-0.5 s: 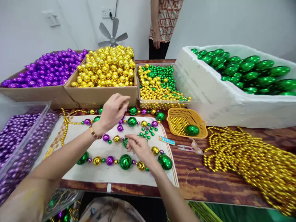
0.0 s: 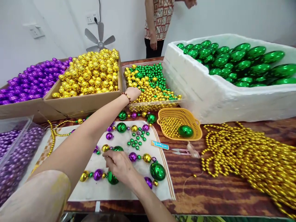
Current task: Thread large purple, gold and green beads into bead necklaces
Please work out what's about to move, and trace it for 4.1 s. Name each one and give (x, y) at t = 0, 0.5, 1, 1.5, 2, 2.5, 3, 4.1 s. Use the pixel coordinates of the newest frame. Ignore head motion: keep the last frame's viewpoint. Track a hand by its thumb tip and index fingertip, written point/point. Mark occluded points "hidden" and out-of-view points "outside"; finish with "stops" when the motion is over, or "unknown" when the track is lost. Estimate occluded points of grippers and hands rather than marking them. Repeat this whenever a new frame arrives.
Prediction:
long beading needle: (107, 137) (103, 137) (98, 137) (94, 145) (92, 147) (79, 131) (63, 114) (71, 126)
partly strung bead necklace: (112, 177) (112, 177) (103, 177) (98, 178) (97, 180) (88, 183) (67, 192) (89, 180)
small gold bead: hidden hidden (79, 124) (79, 131) (78, 131) (75, 137) (71, 144) hidden
left hand: (135, 95)/(138, 96) (137, 90)/(139, 89) (76, 122)/(82, 118) (77, 130)/(79, 126) (76, 131)/(80, 126) (64, 137)/(75, 132) (85, 146)/(90, 142) (73, 138)/(83, 136)
right hand: (108, 157)/(100, 160) (107, 156)/(98, 158) (105, 152)/(105, 151) (101, 158)/(99, 157) (99, 161)/(97, 158) (85, 153)/(86, 154) (71, 144)/(74, 143) (75, 145)/(82, 145)

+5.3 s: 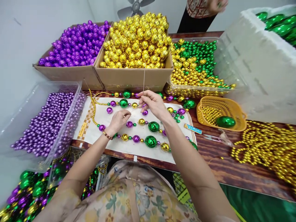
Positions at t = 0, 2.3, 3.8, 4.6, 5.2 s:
long beading needle: (144, 83) (135, 96) (126, 114) (131, 97) (142, 101)
large green oval bead: (225, 121) (153, 109) (110, 98) (133, 105) (145, 110)
left hand: (130, 116)/(132, 117) (151, 111)/(149, 100) (108, 96)/(110, 93) (135, 109)/(131, 99) (117, 100)/(120, 100)
right hand: (141, 94)/(140, 97) (138, 110)/(136, 110) (134, 123)/(131, 124) (138, 113)/(140, 115) (147, 118)/(148, 119)

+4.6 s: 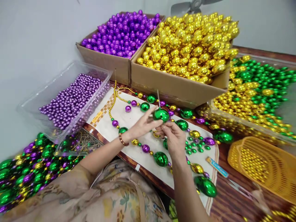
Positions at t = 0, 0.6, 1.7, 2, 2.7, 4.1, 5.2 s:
long beading needle: (159, 105) (170, 113) hidden hidden hidden (147, 116) (159, 115)
partly strung bead necklace: (161, 158) (164, 160) (167, 164) (163, 162) (167, 162) (162, 160) (167, 161)
large green oval bead: (161, 115) (170, 125) hidden hidden hidden (149, 123) (161, 122)
small purple bead: hidden hidden hidden hidden (188, 136) (145, 115) (158, 112)
left hand: (161, 121)/(159, 107) (140, 101)/(142, 102) (248, 139)/(244, 143) (205, 145)/(200, 149) (187, 137)/(194, 136) (146, 110)/(147, 108) (163, 67)/(165, 56)
right hand: (161, 125)/(162, 128) (170, 134)/(169, 136) (162, 132)/(159, 134) (156, 133)/(155, 133) (165, 131)/(161, 133) (154, 131)/(152, 133) (164, 132)/(162, 134)

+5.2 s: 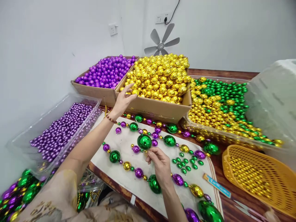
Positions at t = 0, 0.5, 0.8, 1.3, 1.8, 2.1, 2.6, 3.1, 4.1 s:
long beading needle: (142, 134) (135, 133) (133, 134) (133, 134) (133, 134) (133, 133) (130, 128) (137, 124) (156, 113)
large green oval bead: (144, 141) (141, 143) (139, 143) (138, 141) (139, 141) (138, 139) (133, 134) (135, 140) (132, 142)
small purple bead: (141, 131) (135, 133) (133, 134) (132, 132) (132, 133) (132, 132) hidden hidden hidden
medium gold oval bead: (129, 91) (121, 118) (122, 119) (122, 123) (124, 127) (124, 128) (124, 124) hidden hidden
left hand: (137, 95)/(136, 87) (121, 116)/(122, 114) (122, 117)/(122, 116) (126, 123)/(125, 119) (127, 126)/(126, 124) (125, 121)/(125, 124) (125, 117)/(127, 120) (139, 124)/(140, 126) (141, 128)/(142, 131)
right hand: (148, 151)/(147, 153) (144, 151)/(144, 154) (142, 151)/(142, 154) (140, 149)/(140, 151) (140, 148)/(141, 150) (140, 144)/(141, 147) (138, 142)/(136, 143) (138, 121)/(138, 123) (147, 119)/(146, 121)

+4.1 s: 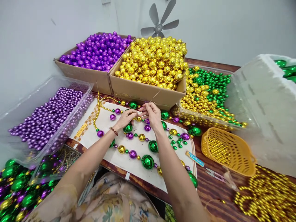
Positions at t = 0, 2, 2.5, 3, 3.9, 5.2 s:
long beading needle: (153, 98) hidden hidden hidden (116, 117) (114, 119)
partly strung bead necklace: (148, 162) (147, 161) hidden hidden (142, 160) (142, 161)
large green oval bead: (128, 128) (125, 134) stops
small green bead: hidden hidden hidden (141, 117) (106, 107) (105, 108)
left hand: (137, 114)/(137, 117) (194, 124)/(190, 126) (188, 149)/(185, 150) (143, 115)/(145, 116) (104, 106)/(107, 105) (104, 105)/(105, 108)
right hand: (144, 104)/(143, 107) (130, 122)/(127, 120) unknown

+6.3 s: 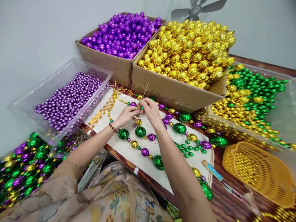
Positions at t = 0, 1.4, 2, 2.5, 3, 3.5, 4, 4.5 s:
partly strung bead necklace: (159, 162) (161, 162) (159, 161) (156, 159) (158, 162) (163, 177) (161, 172) (160, 164)
small green bead: (141, 108) (127, 120) hidden hidden hidden hidden (122, 137) (122, 137)
left hand: (143, 112)/(143, 113) (131, 113)/(131, 115) (134, 117)/(136, 120) (122, 88)/(120, 82) (120, 79)/(120, 79) (130, 108)/(126, 110) (127, 125)/(126, 125) (118, 118)/(115, 121)
right hand: (139, 100)/(139, 105) (158, 124)/(154, 125) (138, 114)/(136, 120) (133, 117)/(131, 121) (140, 122)/(135, 125) (140, 121)/(137, 123) (119, 113)/(118, 117) (124, 111)/(125, 113)

